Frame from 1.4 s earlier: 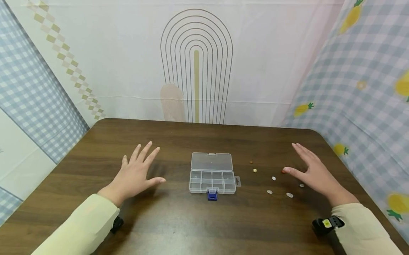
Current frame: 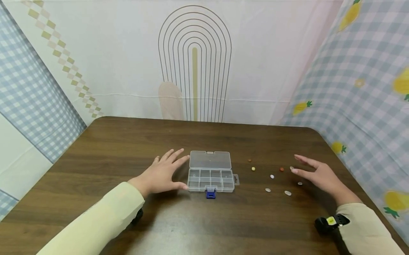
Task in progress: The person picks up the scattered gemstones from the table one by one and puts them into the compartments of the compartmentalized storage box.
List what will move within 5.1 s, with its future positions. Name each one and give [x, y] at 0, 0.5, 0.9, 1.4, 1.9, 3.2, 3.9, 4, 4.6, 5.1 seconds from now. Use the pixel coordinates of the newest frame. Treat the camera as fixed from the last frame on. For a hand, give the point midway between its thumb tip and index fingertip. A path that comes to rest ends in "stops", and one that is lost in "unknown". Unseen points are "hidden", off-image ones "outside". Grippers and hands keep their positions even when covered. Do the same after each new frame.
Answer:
right hand: [295, 162] [296, 166] [297, 170] [295, 176] [297, 181] [297, 182] [292, 171] [290, 170] [273, 166] [259, 164]

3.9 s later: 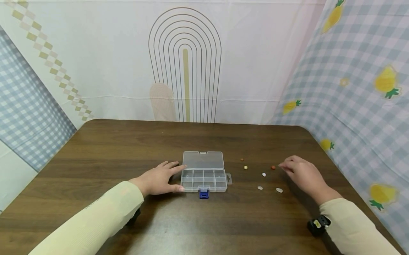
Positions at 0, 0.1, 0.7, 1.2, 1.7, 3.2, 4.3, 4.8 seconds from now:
right hand: [282, 168] [281, 168] [265, 165] [251, 163] [239, 163] [221, 172] [222, 165] [233, 166]

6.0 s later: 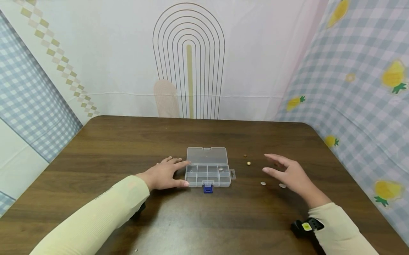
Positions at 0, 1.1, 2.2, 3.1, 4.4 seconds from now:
translucent white oblong gemstone: [282, 186] [282, 186] [282, 186] [281, 184] [266, 164]
right hand: [266, 161] [276, 173] [280, 183] [281, 184] [268, 166]

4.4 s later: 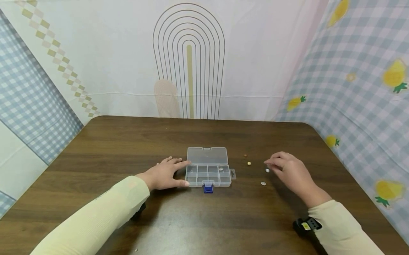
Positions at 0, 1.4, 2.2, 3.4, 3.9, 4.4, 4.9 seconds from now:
translucent white oblong gemstone: [267, 164] [234, 161] [220, 162] [212, 168] [210, 171] stops
right hand: [269, 166] [236, 162] [222, 164] [213, 169] [212, 169] [210, 163] [216, 160]

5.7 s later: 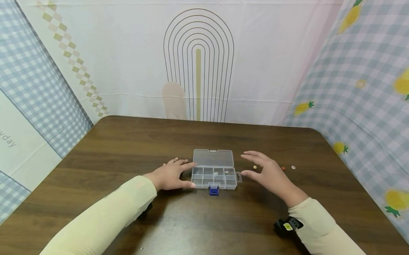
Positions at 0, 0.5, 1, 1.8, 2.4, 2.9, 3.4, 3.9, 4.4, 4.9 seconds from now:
pale oval gemstone: hidden [269, 188] [269, 188] [269, 188] [269, 188] [268, 187] [267, 186] [262, 180] [255, 172] [247, 167]
right hand: [243, 164] [257, 166] [265, 169] [267, 182] [268, 185] [267, 187] [267, 187] [262, 181] [258, 174] [250, 168]

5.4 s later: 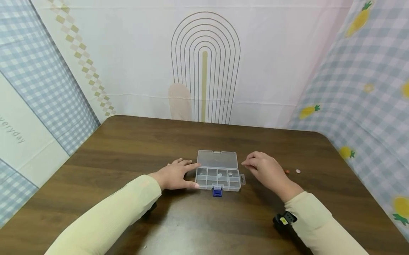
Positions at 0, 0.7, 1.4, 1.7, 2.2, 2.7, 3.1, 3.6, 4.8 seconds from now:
right hand: [246, 167] [231, 164] [221, 164] [217, 167] [213, 170] [211, 171] [210, 165] [217, 159] [247, 151]

